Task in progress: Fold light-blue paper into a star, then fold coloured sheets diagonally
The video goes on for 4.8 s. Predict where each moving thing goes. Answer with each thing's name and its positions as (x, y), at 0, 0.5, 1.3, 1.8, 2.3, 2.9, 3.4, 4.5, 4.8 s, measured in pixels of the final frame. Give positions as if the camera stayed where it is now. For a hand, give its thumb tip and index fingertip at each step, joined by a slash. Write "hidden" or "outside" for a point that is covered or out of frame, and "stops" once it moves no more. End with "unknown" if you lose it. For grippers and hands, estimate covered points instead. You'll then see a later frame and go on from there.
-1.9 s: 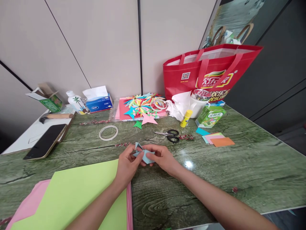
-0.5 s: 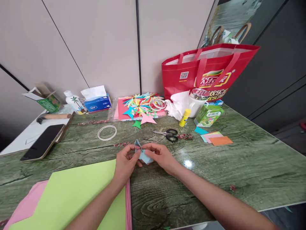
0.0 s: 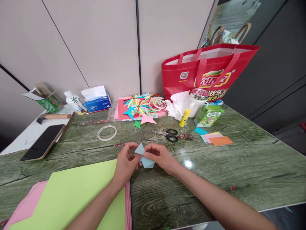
light-blue folded paper star: (144, 156) (145, 153) (141, 150) (142, 153) (143, 158) (143, 158) (143, 158) (143, 157) (145, 154)
left hand: (143, 153)/(138, 149) (144, 152)/(141, 152) (142, 150)/(140, 149) (146, 155)/(144, 145) (148, 159)/(148, 149) (149, 160)/(147, 151) (147, 157)/(146, 152) (148, 160)/(146, 151) (147, 156)/(142, 146)
right hand: (144, 154)/(144, 154) (144, 152)/(146, 150) stops

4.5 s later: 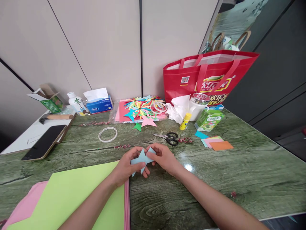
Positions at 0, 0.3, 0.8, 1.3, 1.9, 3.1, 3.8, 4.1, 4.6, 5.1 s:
light-blue folded paper star: (143, 160) (146, 157) (145, 156) (144, 157) (144, 153) (145, 150) (145, 153) (146, 153) (145, 152) (145, 158)
left hand: (148, 163)/(147, 154) (148, 159)/(143, 149) (143, 154)/(144, 156) (143, 153)/(143, 156) (140, 149)/(141, 151) (142, 152)/(138, 143) (143, 152)/(143, 154) (143, 153)/(142, 158) (143, 152)/(143, 156) (146, 158)/(146, 150)
right hand: (146, 154)/(146, 153) (147, 153)/(148, 152) (146, 153)/(145, 153) (145, 158)/(145, 151) (146, 155)/(145, 148) (148, 152)/(148, 146) (144, 159)/(144, 145) (147, 158)/(145, 142) (148, 155)/(146, 141) (147, 156)/(147, 145)

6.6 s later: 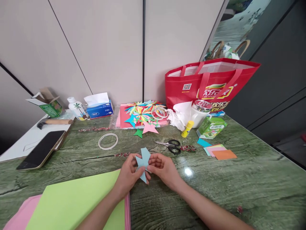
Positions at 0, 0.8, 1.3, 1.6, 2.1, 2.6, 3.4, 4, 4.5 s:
left hand: (148, 166)/(141, 159) (148, 167)/(142, 166) (148, 165)/(147, 164) (149, 166)/(149, 159) (150, 169)/(146, 160) (148, 165)/(146, 160) (148, 164)/(146, 164) (147, 163)/(144, 165) (145, 163)/(143, 159)
right hand: (146, 169)/(149, 160) (147, 167)/(148, 162) (150, 162)/(152, 156) (151, 162)/(150, 157) (152, 162)/(148, 155) (151, 163)/(150, 156) (151, 164)/(149, 156) (148, 167)/(146, 156) (149, 167)/(146, 156)

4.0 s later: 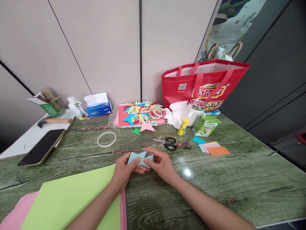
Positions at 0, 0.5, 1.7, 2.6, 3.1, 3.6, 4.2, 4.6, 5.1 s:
light-blue folded paper star: (141, 159) (141, 159) (143, 159) (137, 157) (138, 159) (134, 157) stops
right hand: (144, 161)/(143, 151) (145, 161)/(142, 151) (149, 164)/(141, 163) (141, 170)/(147, 160) (142, 171)/(151, 164) (143, 167)/(139, 166) (143, 165)/(143, 165) (144, 171)/(140, 169) (142, 167)/(141, 167)

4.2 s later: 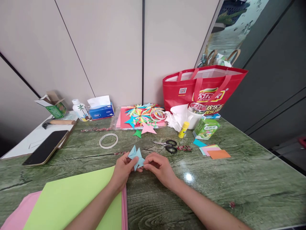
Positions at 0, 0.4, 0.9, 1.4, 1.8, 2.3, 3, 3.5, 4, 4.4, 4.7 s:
light-blue folded paper star: (137, 158) (138, 161) (137, 159) (137, 158) (137, 159) (136, 160) (139, 165) (139, 164) (143, 158) (142, 159) (140, 160)
left hand: (141, 157)/(139, 158) (141, 159)/(139, 159) (141, 159)/(139, 159) (142, 159)/(140, 158) (144, 165)/(143, 156) (143, 161)/(141, 162) (145, 165)/(140, 169) (144, 163)/(141, 168) (144, 163)/(148, 162) (144, 159)/(147, 161) (143, 158)/(146, 163)
right hand: (144, 166)/(144, 166) (145, 172)/(142, 170) (144, 168)/(142, 168) (146, 163)/(145, 163) (146, 162)/(146, 161) (146, 164)/(146, 159) (142, 169)/(147, 169) (143, 166)/(147, 165) (147, 160)/(150, 157) (145, 161)/(148, 160) (145, 162)/(146, 161)

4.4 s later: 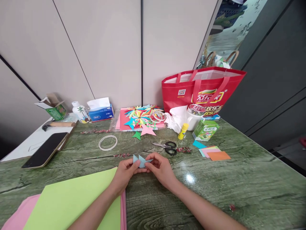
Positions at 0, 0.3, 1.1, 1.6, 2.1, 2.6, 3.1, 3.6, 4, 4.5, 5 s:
light-blue folded paper star: (141, 162) (140, 163) (138, 162) (141, 163) (141, 164) (140, 164) (141, 165) (145, 173) (138, 164) stops
left hand: (143, 162)/(146, 164) (142, 161)/(145, 166) (140, 159)/(142, 165) (141, 161)/(144, 167) (141, 159)/(145, 164) (141, 161)/(145, 165) (144, 165)/(144, 167) (147, 167)/(147, 171) (139, 160)/(137, 163) (142, 161)/(138, 169) (142, 161)/(138, 169)
right hand: (145, 164)/(147, 163) (144, 165)/(145, 164) (144, 167)/(146, 166) (145, 165)/(148, 161) (144, 167)/(144, 163) (145, 165)/(144, 164) (146, 163)/(149, 158) (147, 164)/(144, 159) (151, 168)/(138, 170) (146, 174)/(139, 175) (145, 170)/(140, 171)

